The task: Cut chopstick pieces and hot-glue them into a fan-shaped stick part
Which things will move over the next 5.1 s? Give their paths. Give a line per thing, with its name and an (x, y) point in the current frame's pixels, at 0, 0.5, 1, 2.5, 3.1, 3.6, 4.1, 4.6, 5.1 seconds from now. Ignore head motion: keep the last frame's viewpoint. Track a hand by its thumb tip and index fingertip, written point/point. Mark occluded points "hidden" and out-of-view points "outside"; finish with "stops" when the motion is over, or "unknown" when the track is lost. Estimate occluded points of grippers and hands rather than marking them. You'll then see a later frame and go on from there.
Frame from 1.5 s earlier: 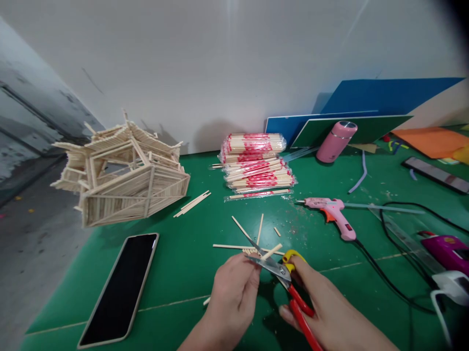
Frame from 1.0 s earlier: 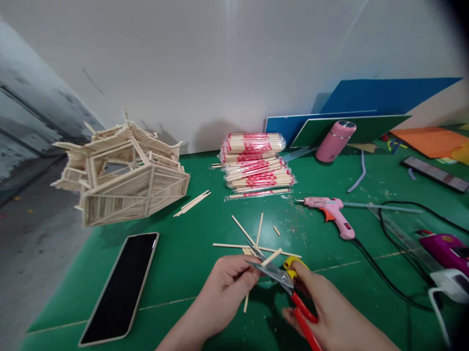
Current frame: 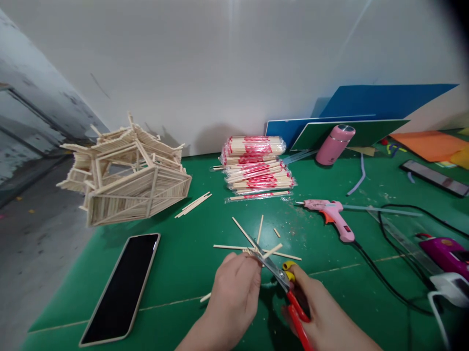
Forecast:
red and yellow scissors: (288, 289) (288, 285) (290, 287) (294, 292) (303, 279) (292, 278) (294, 283) (292, 287) (290, 283)
long wooden chopstick: (260, 260) (260, 266) (262, 265) (263, 271) (273, 258) (263, 257) (263, 268) (262, 268) (263, 263)
left hand: (256, 268)/(263, 280) (259, 269)/(273, 278) (262, 267)/(274, 279) (267, 276)/(279, 288) (275, 258)/(282, 267) (264, 260)/(271, 275) (274, 273)/(274, 287) (269, 269)/(273, 286) (262, 270)/(270, 283)
right hand: (285, 309)/(283, 294) (284, 316)/(282, 272) (292, 311)/(287, 292) (288, 315)/(284, 284) (300, 304)/(296, 271) (291, 307)/(290, 260) (295, 313)/(289, 263) (294, 312)/(284, 284) (286, 312)/(284, 268)

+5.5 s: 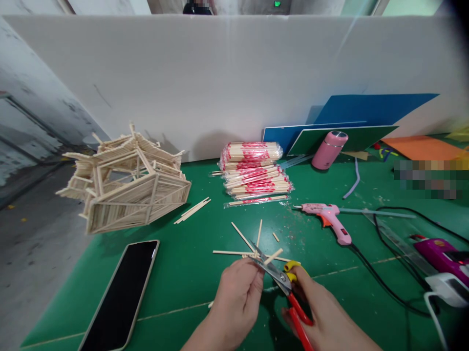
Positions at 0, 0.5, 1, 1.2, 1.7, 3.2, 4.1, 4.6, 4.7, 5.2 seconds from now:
red and yellow scissors: (288, 288) (287, 283) (291, 285) (292, 288) (294, 292) (296, 288) (316, 243) stops
long wooden chopstick: (261, 266) (260, 264) (260, 269) (262, 272) (264, 273) (265, 268) (211, 271) (176, 271) (177, 271) (188, 257)
left hand: (261, 273)/(268, 288) (257, 273)/(267, 280) (267, 272)/(272, 284) (273, 276)/(275, 288) (273, 275)/(277, 288) (270, 271)/(277, 288) (236, 252)/(240, 249) (217, 250)/(218, 247) (216, 247)/(216, 246) (205, 242)/(205, 233)
right hand: (289, 311)/(282, 285) (284, 313)/(283, 267) (289, 316)/(286, 266) (291, 319)/(286, 267) (294, 315)/(283, 288) (299, 303)/(291, 292) (326, 257)/(329, 243) (285, 207)/(288, 202) (282, 208)/(285, 200) (257, 235)/(244, 225)

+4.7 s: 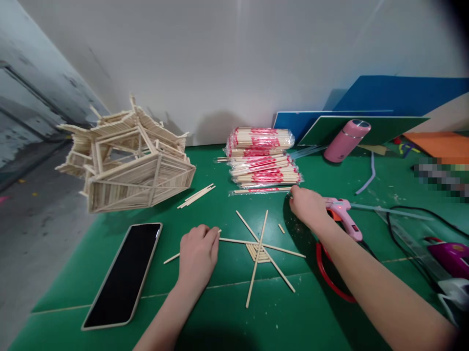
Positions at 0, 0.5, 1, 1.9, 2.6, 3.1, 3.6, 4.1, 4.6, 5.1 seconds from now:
red and yellow scissors: (324, 253) (324, 253) (324, 253) (324, 253) (324, 253) (324, 253) (324, 253) (324, 253) (327, 239) (343, 245)
long wooden chopstick: (180, 254) (190, 242) stops
short cut chopstick piece: (294, 200) (294, 200) (294, 200) (280, 211) (285, 230) (271, 260) (270, 277) stops
left hand: (219, 234)/(219, 233) (209, 228)/(208, 219) (286, 253)/(289, 236) (240, 251)/(242, 248) (237, 256)/(241, 254) (254, 266)/(258, 266) (263, 279)/(267, 278) (264, 296)/(273, 295) (261, 294)/(273, 289) (263, 292)/(273, 288)
right hand: (290, 199)/(293, 192) (264, 225)/(250, 214) (294, 239)/(284, 223) (286, 213)/(279, 205) (286, 226)/(280, 229) (276, 265)/(267, 259) (279, 278)/(265, 255) (346, 220)/(350, 211) (347, 255)/(345, 245) (357, 231)/(363, 220)

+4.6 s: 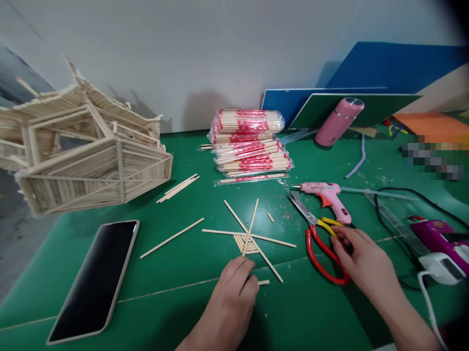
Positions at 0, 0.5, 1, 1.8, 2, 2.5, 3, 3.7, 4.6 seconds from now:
red and yellow scissors: (316, 226) (333, 231) stops
pink hot glue gun: (328, 193) (328, 193) (321, 204) (304, 235) (299, 246) (290, 256) (286, 255) stops
left hand: (248, 289)/(260, 282) (250, 286)/(260, 281) (243, 273)/(249, 278) (251, 280)/(258, 273) (251, 282)/(256, 273) (251, 280)/(254, 274) (251, 281)/(254, 276) stops
right hand: (335, 241)/(333, 231) (345, 216)/(352, 204) unknown

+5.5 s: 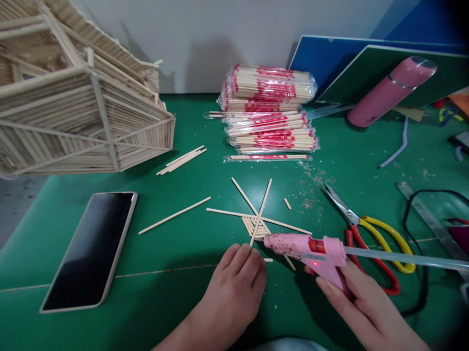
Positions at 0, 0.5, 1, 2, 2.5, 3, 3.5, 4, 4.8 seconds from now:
pink hot glue gun: (317, 251) (318, 251) (318, 250) (330, 253) (336, 253) (323, 252) (331, 254) (334, 255) (340, 262)
right hand: (322, 288)/(311, 262) (322, 288)/(311, 262) (322, 286)/(312, 260) (333, 291)/(323, 267) (338, 292)/(326, 263) (325, 289)/(316, 263) (331, 294)/(323, 272) (334, 294)/(324, 269) (341, 299)/(330, 275)

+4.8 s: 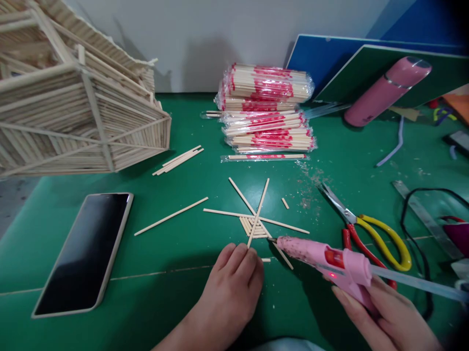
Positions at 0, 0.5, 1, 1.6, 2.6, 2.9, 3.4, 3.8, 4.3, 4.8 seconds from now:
pink hot glue gun: (337, 261) (336, 271) (336, 266) (336, 261) (355, 198) (357, 177) (352, 179) stops
short cut chopstick piece: (265, 259) (265, 259) (265, 259) (265, 259) (265, 259) (265, 259) (267, 244) (263, 242) (255, 243) (255, 240)
left hand: (260, 274)/(264, 264) (260, 273)/(264, 264) (260, 275)/(264, 265) (259, 275)/(264, 264) (258, 270)/(261, 263) (260, 265)/(263, 259) (264, 251)/(265, 248) (255, 247)/(256, 241) (251, 246)/(250, 246) (249, 245)/(249, 248)
right hand: (339, 298)/(327, 275) (338, 304)/(330, 291) unknown

